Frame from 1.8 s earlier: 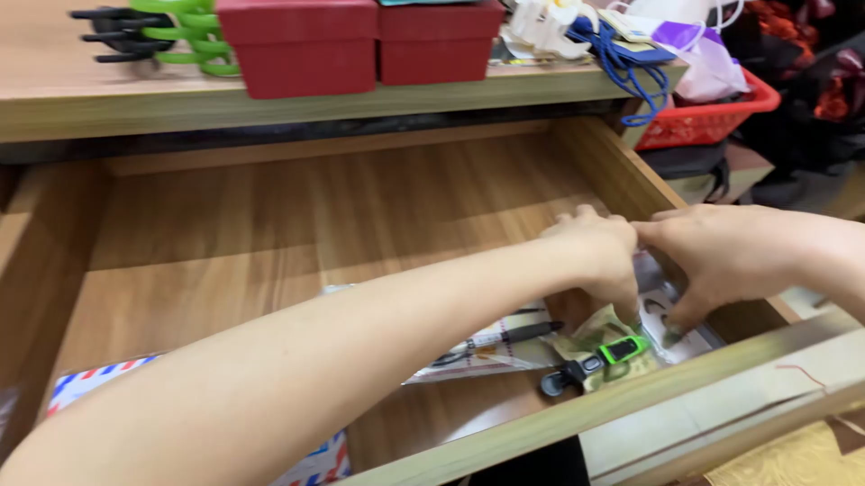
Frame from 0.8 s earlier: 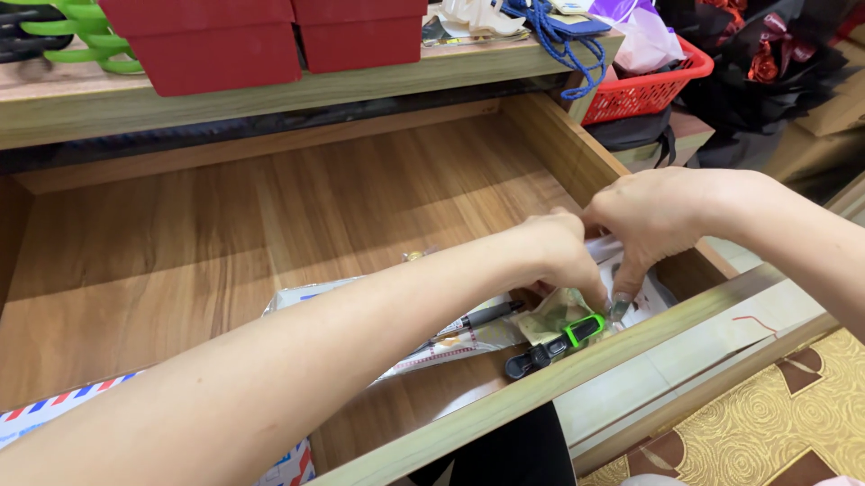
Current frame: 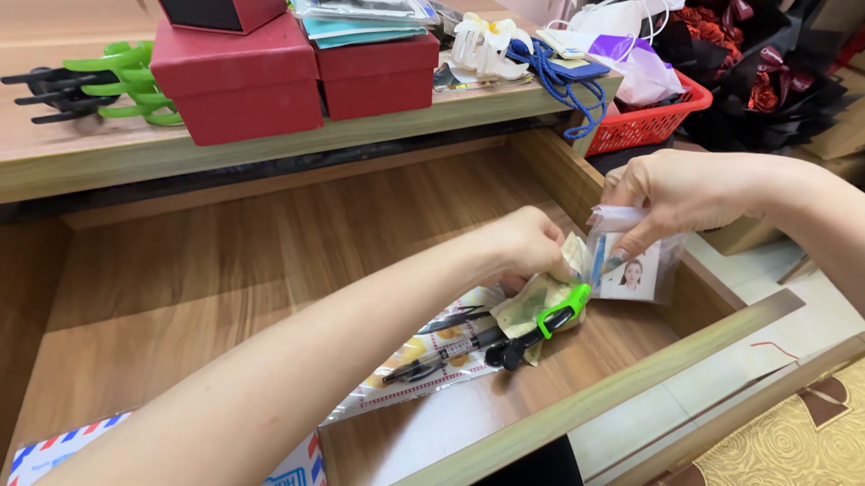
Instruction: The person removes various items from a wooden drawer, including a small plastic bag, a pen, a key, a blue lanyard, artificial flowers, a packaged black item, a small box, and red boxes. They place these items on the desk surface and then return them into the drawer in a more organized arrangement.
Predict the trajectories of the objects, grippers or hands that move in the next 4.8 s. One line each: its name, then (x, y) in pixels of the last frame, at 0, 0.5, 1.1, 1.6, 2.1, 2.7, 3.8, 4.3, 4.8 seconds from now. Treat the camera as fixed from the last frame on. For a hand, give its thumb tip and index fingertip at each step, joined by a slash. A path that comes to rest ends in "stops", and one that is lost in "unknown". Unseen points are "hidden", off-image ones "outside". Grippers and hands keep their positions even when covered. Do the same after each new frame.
clear zip bags with ID photos: (632, 259) (643, 240) (613, 206) (620, 130) (644, 2) outside outside outside (1, 76)
green banknotes: (543, 300) (593, 342) stops
green and black clip: (546, 324) (563, 349) stops
left hand: (576, 279)/(559, 265) (618, 325)/(596, 308) (617, 236)/(608, 220) (630, 171)/(614, 167) (667, 49)/(628, 60) outside outside outside outside
right hand: (619, 267)/(622, 256) (627, 242)/(619, 244) (592, 202)/(589, 191) (607, 129)/(610, 95) (660, 30)/(652, 59) outside outside (111, 34)/(85, 22) (94, 104)/(76, 78)

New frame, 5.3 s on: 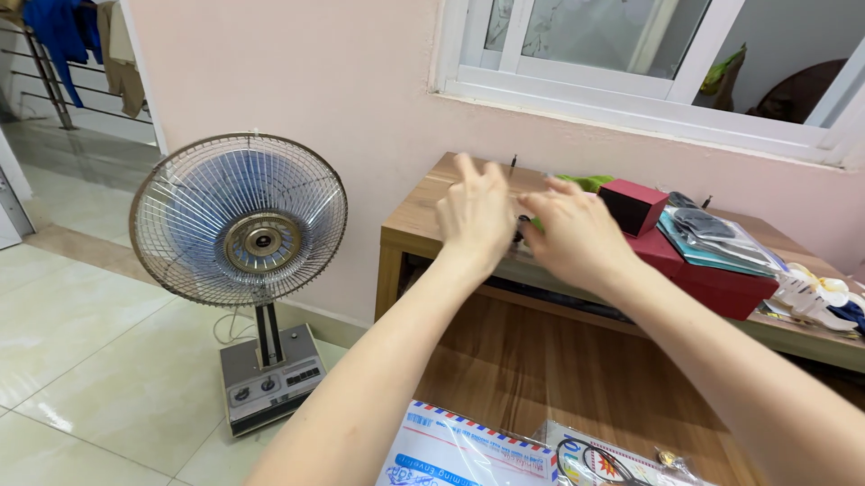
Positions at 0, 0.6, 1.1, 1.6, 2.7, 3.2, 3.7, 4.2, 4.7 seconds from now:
tiny clear bag with gold trinket: (669, 460) (669, 460) (674, 467) (679, 473) (750, 469) outside outside outside outside
left hand: (495, 202)/(488, 184) (651, 284)/(651, 270) (667, 433)/(661, 425) (669, 476)/(661, 443) (724, 481)/(733, 476) outside outside outside/(707, 474) outside/(655, 475)
right hand: (528, 229)/(522, 209) (670, 307)/(684, 294) (692, 453)/(679, 433) outside/(681, 451) outside/(752, 479) outside outside outside/(721, 467) outside

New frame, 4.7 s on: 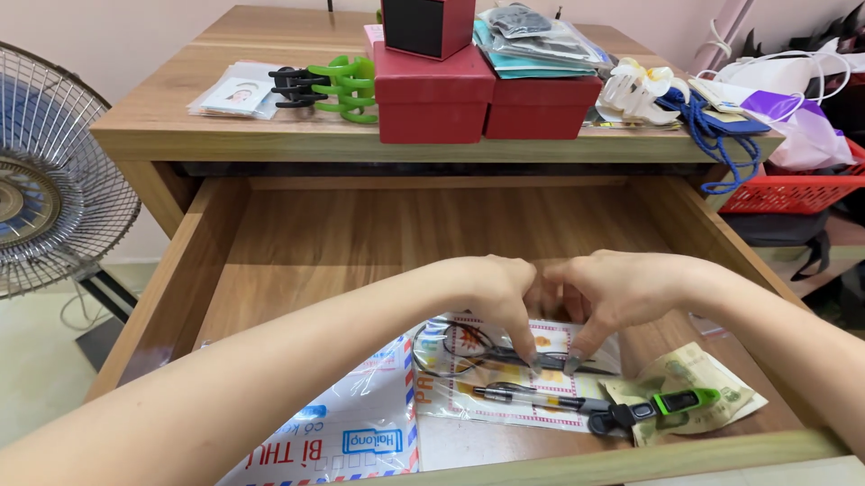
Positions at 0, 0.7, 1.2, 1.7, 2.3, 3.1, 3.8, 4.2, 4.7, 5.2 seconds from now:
packaged black hair loop tool: (516, 364) (529, 314) (537, 252) (555, 256) (552, 256) (564, 212) (553, 211) (551, 219) stops
left hand: (534, 365)/(519, 315) (547, 304)/(541, 290) (512, 240)/(527, 243) (504, 268)/(502, 233) (512, 306)/(509, 266) (526, 253)/(526, 250) (535, 262)/(531, 218) (466, 329)/(443, 292) (372, 387)/(387, 331) (383, 370)/(401, 329)
right hand: (568, 362)/(557, 314) (594, 312)/(580, 311) (583, 262)/(581, 258) (623, 259)/(618, 208) (603, 301)/(581, 270) (598, 250)/(607, 266) (592, 243)/(595, 227) (533, 277)/(551, 271) (420, 345)/(413, 312) (414, 373)/(408, 338)

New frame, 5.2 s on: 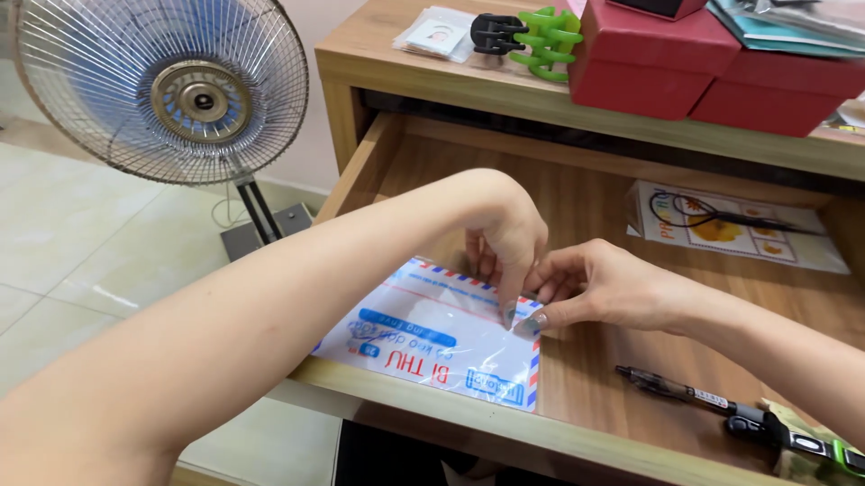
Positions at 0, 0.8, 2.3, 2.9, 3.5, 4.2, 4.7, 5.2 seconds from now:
packaged black hair loop tool: (733, 227) (733, 227) (619, 232) (610, 224) (696, 225) (704, 219) (707, 220) (734, 226)
pack of airmail envelopes: (435, 331) (585, 282) (533, 237) (549, 234) (534, 219) (506, 202) (481, 200) (501, 214)
left hand: (501, 320)/(515, 291) (568, 323)/(606, 211) (579, 260)/(584, 278) (566, 258)/(596, 244) (571, 246)/(583, 240) (558, 257)/(577, 245) (553, 290)/(593, 247) (522, 204)/(534, 175)
right hand: (527, 333)/(522, 302) (661, 243)/(649, 231) (651, 240)/(648, 216) (673, 241)/(682, 223) (787, 237)/(828, 238) (710, 260)/(679, 220) (719, 266)/(731, 258) (557, 229)/(573, 186)

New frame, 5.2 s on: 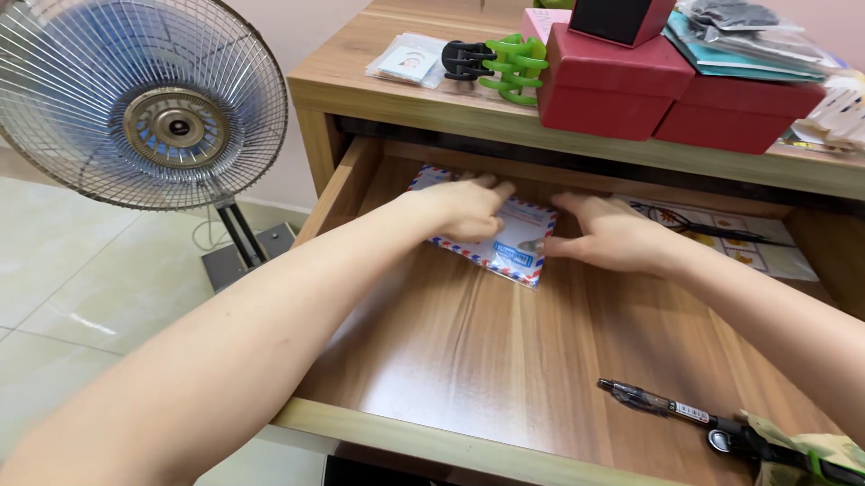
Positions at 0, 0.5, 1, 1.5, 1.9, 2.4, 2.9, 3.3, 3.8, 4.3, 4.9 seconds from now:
pack of airmail envelopes: (480, 229) (456, 272) (416, 334) (407, 364) (390, 306) stops
small white name tag: hidden hidden hidden hidden hidden (499, 291) (571, 219) (645, 144) (771, 17) outside outside
left hand: (500, 220)/(510, 190) (486, 254)/(479, 229) (436, 291)/(435, 270) (425, 318)/(425, 290) (430, 325)/(437, 295) (522, 271)/(536, 257) (638, 127)/(667, 101) (812, 8)/(808, 13) outside outside outside
right hand: (534, 245)/(549, 201) (519, 287)/(521, 229) (489, 320)/(492, 277) (488, 342)/(493, 311) (491, 343)/(498, 315) (508, 298)/(536, 277) (642, 153)/(623, 113) (778, 57)/outside (830, 44)/outside outside outside

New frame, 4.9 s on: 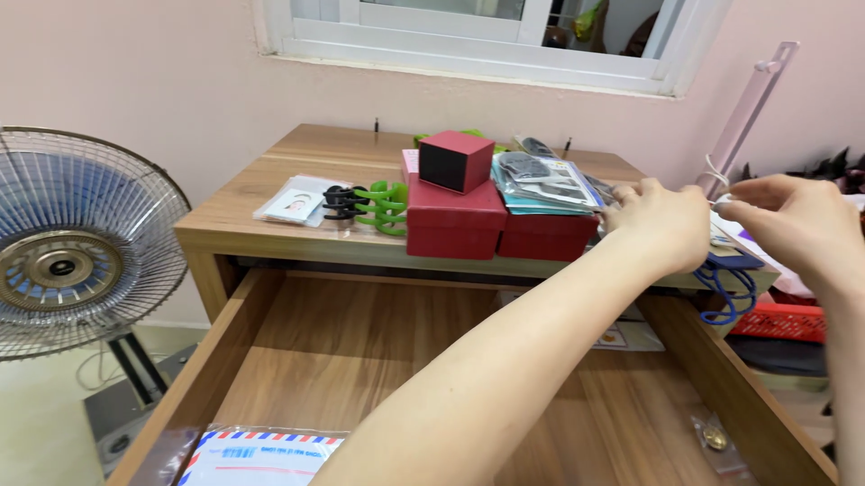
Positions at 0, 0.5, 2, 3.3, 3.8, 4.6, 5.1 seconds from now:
small white name tag: (722, 203) hidden hidden (755, 216) (740, 338) (669, 381) (660, 356)
blue lanyard with badge holder: (727, 267) (727, 267) (772, 220) (826, 301) (745, 398) (668, 419) (659, 387)
left hand: (682, 234)/(684, 204) (760, 248)/(724, 231) (771, 242)/(748, 213) (737, 219)/(705, 228) (722, 321)/(696, 320) (640, 371)/(618, 360) (626, 359)/(609, 330)
right hand: (723, 207)/(728, 197) (740, 242)/(738, 208) (753, 223)/(764, 213) (757, 241)/(740, 214) (724, 345)/(694, 320) (657, 385)/(647, 364) (648, 359)/(651, 336)

